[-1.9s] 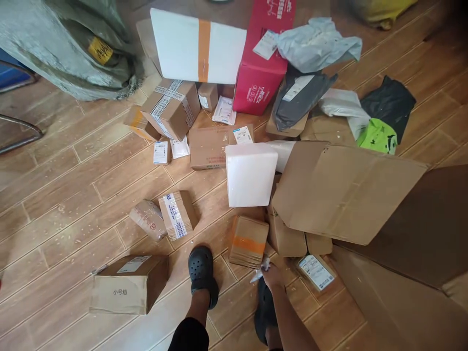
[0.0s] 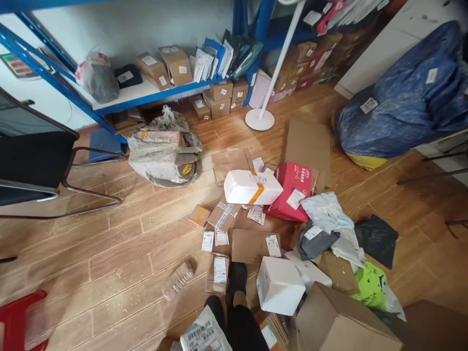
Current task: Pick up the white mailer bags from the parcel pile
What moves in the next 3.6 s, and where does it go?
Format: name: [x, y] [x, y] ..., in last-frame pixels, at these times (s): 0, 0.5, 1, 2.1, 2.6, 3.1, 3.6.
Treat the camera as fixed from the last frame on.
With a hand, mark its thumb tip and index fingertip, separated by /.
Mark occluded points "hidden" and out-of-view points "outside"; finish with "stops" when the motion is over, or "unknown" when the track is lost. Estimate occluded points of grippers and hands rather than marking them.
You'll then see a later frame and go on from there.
white mailer with barcode label: hidden hidden [205, 281] hidden hidden hidden [245, 294]
small white mailer: [222, 237] [221, 234] hidden hidden hidden hidden [249, 253]
white mailer with printed label: [257, 214] [257, 214] [257, 214] [257, 214] [258, 223] [259, 234] [296, 334]

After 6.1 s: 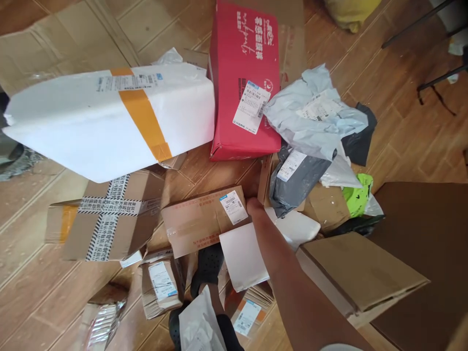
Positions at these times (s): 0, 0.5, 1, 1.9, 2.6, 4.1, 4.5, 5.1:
right hand: [242, 201]/[246, 202] [264, 238]/[268, 248] unknown

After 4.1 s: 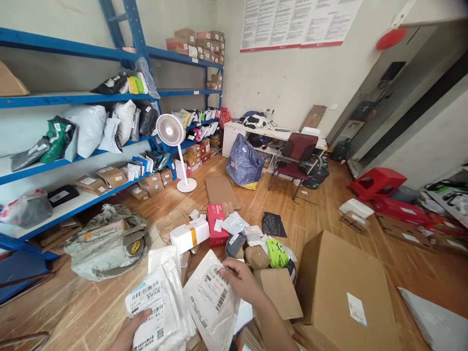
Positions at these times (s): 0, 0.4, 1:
white mailer with barcode label: [151, 314] [160, 316] [177, 321]
white padded mailer: [212, 300] [227, 308] [211, 310]
right hand: [217, 269]/[217, 276] [216, 275]/[215, 281] [195, 273]/[193, 269]

